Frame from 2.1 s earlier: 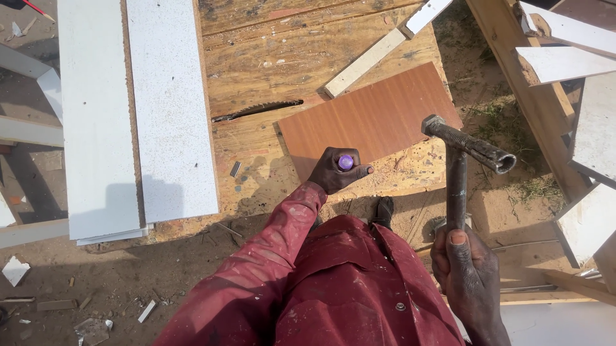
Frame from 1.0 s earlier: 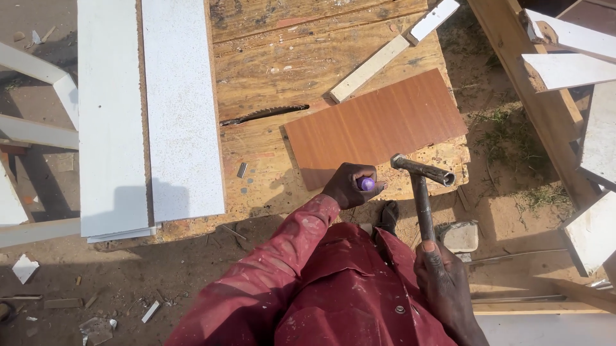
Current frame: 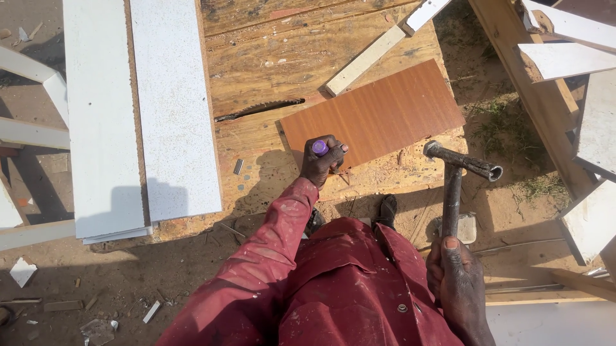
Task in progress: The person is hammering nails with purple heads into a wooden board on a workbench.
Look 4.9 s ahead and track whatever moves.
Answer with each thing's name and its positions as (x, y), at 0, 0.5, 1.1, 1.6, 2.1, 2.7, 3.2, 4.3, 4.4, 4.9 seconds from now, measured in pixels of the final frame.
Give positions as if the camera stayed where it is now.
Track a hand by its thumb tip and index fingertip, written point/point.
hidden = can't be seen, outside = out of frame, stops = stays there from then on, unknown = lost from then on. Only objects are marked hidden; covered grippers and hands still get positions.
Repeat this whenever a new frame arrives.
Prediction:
metal hammer with bolt head: (451, 192) (448, 185) (382, 180) (568, 272) (424, 173) (484, 181) (384, 194) (503, 45) (500, 43) (570, 43)
purple-handled chisel: (320, 147) (319, 146) (332, 152) (341, 162) (322, 148) (334, 159) (340, 172) (344, 188) stops
brown laminated board: (372, 118) (372, 118) (372, 118) (372, 118) (372, 118) (372, 118) (372, 118) (406, 117) (409, 117) (414, 118)
left hand: (346, 147)/(333, 160) (344, 147)/(333, 158) (351, 157)/(337, 159) (363, 164)/(344, 171) (348, 152)/(335, 163) (358, 160)/(342, 170) (362, 172)/(345, 176) (356, 189)/(344, 193) (363, 188)/(348, 188) (360, 182)/(332, 166)
right hand: (451, 234)/(439, 273) (447, 228)/(437, 268) (398, 217)/(409, 247) (513, 254)/(506, 274) (433, 220)/(425, 250) (473, 242)/(443, 260) (408, 232)/(417, 262) (468, 85)/(476, 93) (478, 82)/(488, 93) (506, 71)/(528, 68)

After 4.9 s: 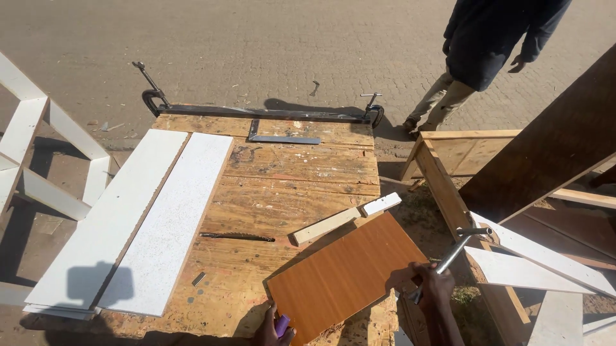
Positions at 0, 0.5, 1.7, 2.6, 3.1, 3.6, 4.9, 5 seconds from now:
metal hammer with bolt head: (452, 254) (342, 224) (349, 309) (350, 320) (355, 327) (316, 326) (306, 306) (304, 305)
purple-handled chisel: (282, 326) (260, 287) (254, 290) (248, 257) (254, 259) (263, 284) (261, 271) (262, 270)
brown laminated board: (348, 277) (306, 253) (299, 268) (305, 271) stops
left hand: (294, 324)/(277, 301) (257, 257)/(280, 259) (259, 296)/(257, 277) (264, 260)/(254, 272) (269, 262)/(260, 275) (278, 287)/(266, 295) (278, 275)/(268, 284) (278, 274)/(268, 283)
right hand: (414, 261)/(429, 263) (296, 276)/(318, 274) (314, 344)/outside outside outside (279, 342)/(286, 341) (299, 338)/outside (297, 335)/outside

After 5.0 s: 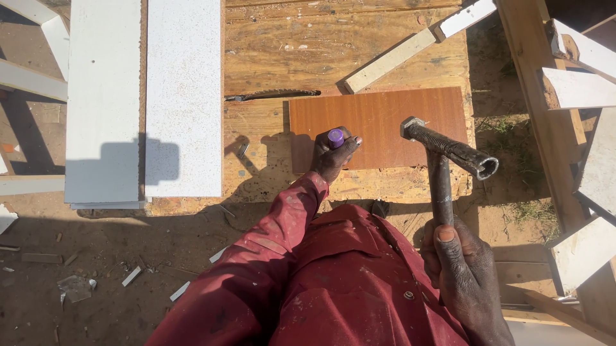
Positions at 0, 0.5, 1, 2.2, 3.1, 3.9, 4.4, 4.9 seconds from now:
metal hammer with bolt head: (439, 183) (461, 235) (438, 173) (396, 211) (456, 208) (417, 219) (461, 171) (442, 187)
purple-handled chisel: (335, 137) (347, 158) (323, 148) (346, 171) (338, 133) (351, 160) (328, 147) (334, 146)
left hand: (358, 140)/(345, 152) (368, 161)/(356, 167) (347, 148)/(335, 160) (362, 173)/(350, 176) (361, 138)/(349, 149) (373, 164)/(360, 171) (355, 148)/(343, 156) (360, 149)/(346, 157)
right hand: (445, 224)/(426, 252) (440, 257)/(422, 253) (437, 214)/(429, 249) (408, 240)/(414, 264) (459, 241)/(449, 275) (432, 248)/(421, 232) (465, 217)/(448, 254) (450, 228)/(437, 257)

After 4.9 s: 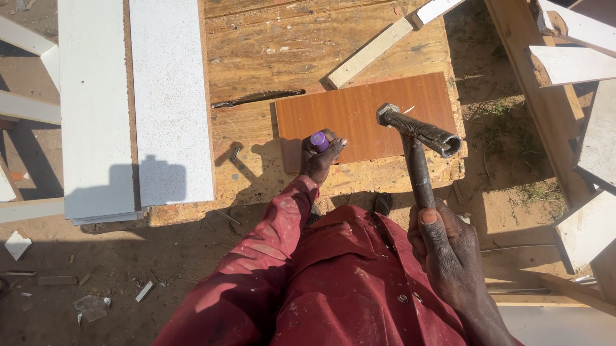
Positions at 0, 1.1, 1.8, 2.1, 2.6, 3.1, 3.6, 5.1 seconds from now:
metal hammer with bolt head: (417, 168) (383, 171) (446, 171) (362, 179) (564, 201) (513, 177) (505, 176) (400, 180)
purple-handled chisel: (319, 141) (322, 153) (324, 150) (332, 153) (309, 156) (312, 147) (319, 154) (301, 145)
left hand: (344, 142)/(332, 151) (347, 152)/(336, 161) (347, 151)/(334, 161) (348, 153)/(335, 160) (333, 153)/(321, 165) (339, 147)/(325, 158) (343, 151)/(331, 163) (328, 145)/(318, 155)
right hand: (427, 207)/(419, 238) (395, 203)/(400, 233) (440, 230)/(417, 243) (394, 216)/(393, 199) (504, 254)/(463, 246) (483, 241)/(445, 241) (475, 238)/(438, 239) (407, 216)/(410, 242)

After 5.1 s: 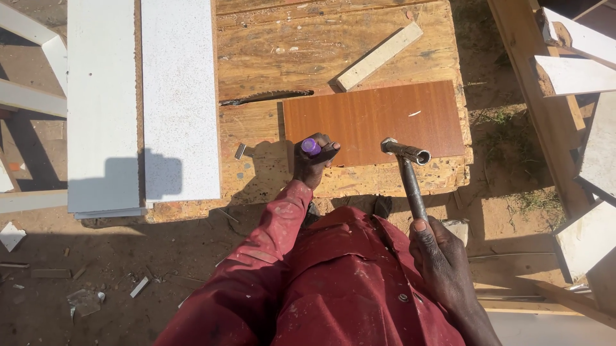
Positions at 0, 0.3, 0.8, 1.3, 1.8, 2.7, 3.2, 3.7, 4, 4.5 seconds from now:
metal hammer with bolt head: (410, 185) (410, 186) (409, 180) (505, 156) (420, 156) (434, 188) (399, 178) (407, 188) (439, 235) (414, 189)
purple-handled chisel: (310, 146) (316, 145) (323, 145) (327, 152) (308, 150) (328, 166) (309, 147) (318, 151) (328, 167) (305, 139)
left hand: (337, 147)/(327, 156) (342, 147)/(331, 155) (347, 148)/(333, 155) (352, 153)/(335, 163) (335, 149)/(323, 159) (350, 162)/(339, 172) (335, 147)/(327, 160) (343, 151)/(333, 162) (351, 164)/(338, 173) (329, 137)/(320, 139)
right hand: (416, 221)/(419, 247) (417, 224)/(419, 248) (416, 215)/(417, 242) (461, 237)/(427, 239) (423, 200)/(422, 232) (434, 239)/(420, 260) (408, 215)/(415, 245) (414, 221)/(413, 249) (421, 252)/(417, 220) (421, 221)/(422, 248)

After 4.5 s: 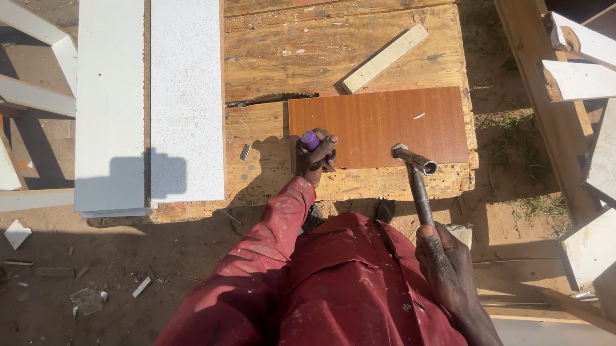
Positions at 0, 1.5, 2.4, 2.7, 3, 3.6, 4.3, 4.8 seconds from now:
metal hammer with bolt head: (419, 192) (465, 169) (371, 193) (425, 193) (428, 188) (433, 188) (398, 193) (415, 193)
purple-handled chisel: (310, 140) (344, 142) (337, 163) (308, 150) (327, 143) (333, 134) (324, 142) (329, 145)
left hand: (334, 138)/(325, 140) (367, 144)/(351, 154) (356, 164)/(350, 169) (340, 154)/(333, 155) (355, 144)/(345, 152) (357, 134)/(344, 147) (352, 143)/(341, 154) (353, 140)/(340, 152)
right hand: (425, 224)/(426, 251) (464, 228)/(443, 250) (399, 234)/(401, 224) (428, 230)/(425, 257) (432, 225)/(428, 259) (435, 226)/(429, 260) (406, 228)/(410, 256) (421, 228)/(417, 255)

